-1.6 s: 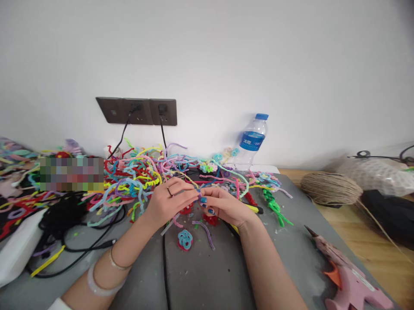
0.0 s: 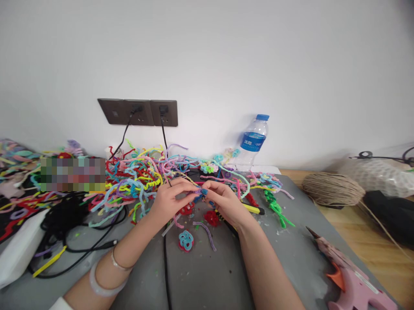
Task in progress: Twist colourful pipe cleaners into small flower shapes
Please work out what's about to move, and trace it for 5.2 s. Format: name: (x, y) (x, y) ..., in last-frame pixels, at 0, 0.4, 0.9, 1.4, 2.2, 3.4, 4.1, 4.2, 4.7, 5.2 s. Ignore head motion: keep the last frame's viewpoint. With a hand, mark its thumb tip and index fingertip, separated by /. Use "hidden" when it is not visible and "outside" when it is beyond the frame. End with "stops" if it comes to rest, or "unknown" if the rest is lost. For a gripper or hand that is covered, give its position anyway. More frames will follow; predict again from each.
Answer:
left hand: (198, 194)/(199, 192) (196, 195)/(199, 194) (194, 190)/(193, 181) (195, 192)/(199, 189) (193, 183)/(190, 180) (192, 186)/(186, 183) (194, 188)/(186, 185) (196, 187)/(185, 186) (197, 188)/(189, 189) (193, 190)/(189, 190)
right hand: (201, 190)/(203, 194) (198, 194)/(205, 197) (200, 186)/(209, 192) (198, 191)/(207, 195) (203, 185)/(208, 190) (194, 189)/(199, 190) (193, 191)/(193, 185) (194, 190)/(194, 186) (199, 189)/(197, 186) (201, 188)/(199, 190)

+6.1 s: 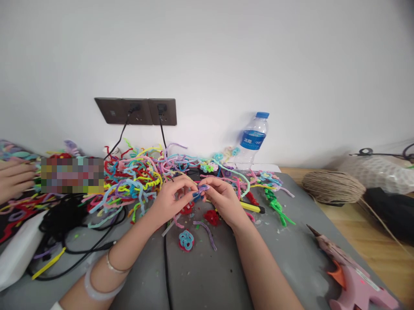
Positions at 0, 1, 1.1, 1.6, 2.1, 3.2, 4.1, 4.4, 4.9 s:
small purple pipe cleaner flower: (202, 189) (198, 187) stops
left hand: (195, 191)/(197, 193) (196, 190)/(197, 185) (196, 190)/(198, 186) (193, 191)/(197, 187) (196, 186)/(193, 183) (193, 188)/(193, 186) (194, 185)/(190, 182) (194, 186)/(191, 183) (197, 190)/(196, 187)

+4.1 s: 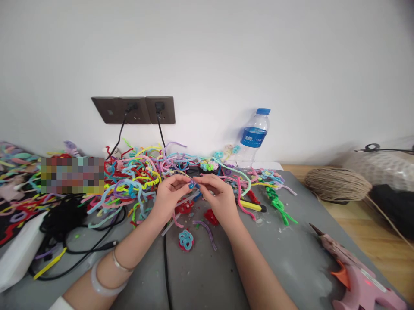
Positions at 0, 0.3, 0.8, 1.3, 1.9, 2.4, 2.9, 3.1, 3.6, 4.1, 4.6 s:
left hand: (193, 185)/(189, 182) (193, 185)/(190, 182) (196, 189)/(195, 186) (192, 183)/(191, 181) (192, 186)/(192, 183) (190, 186)/(194, 183) (193, 188)/(195, 181) (193, 188)/(195, 181) (190, 187)/(195, 180) (194, 188)/(200, 182) (191, 191)/(197, 188)
right hand: (199, 185)/(192, 183) (198, 187)/(195, 187) (197, 187)/(199, 188) (195, 186)/(197, 184) (198, 186)/(195, 186) (198, 185)/(196, 185) (198, 182)/(200, 181) (197, 183)/(198, 182) (195, 184)/(195, 184) (197, 187)/(196, 185) (199, 188)/(195, 188)

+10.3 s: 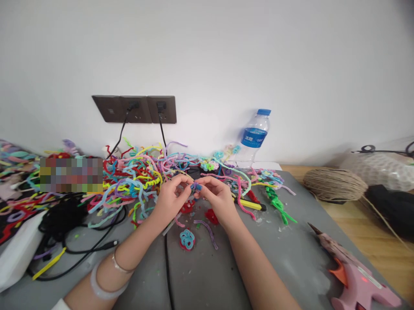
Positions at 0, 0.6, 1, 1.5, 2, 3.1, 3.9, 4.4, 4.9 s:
left hand: (190, 186)/(193, 187) (192, 184)/(193, 187) (191, 183)/(192, 185) (192, 188)/(195, 190) (191, 187)/(193, 187) (197, 185)/(193, 182) (198, 185)/(188, 179) (197, 186)/(191, 181) (197, 183)/(191, 182)

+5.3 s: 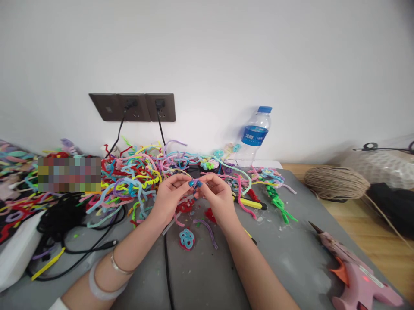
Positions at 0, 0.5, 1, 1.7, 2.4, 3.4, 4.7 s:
left hand: (196, 182)/(191, 181) (197, 183)/(192, 181) (196, 185)/(192, 183) (196, 185)/(184, 185) (194, 184)/(188, 179) (191, 186)/(181, 182) (192, 186)/(190, 181)

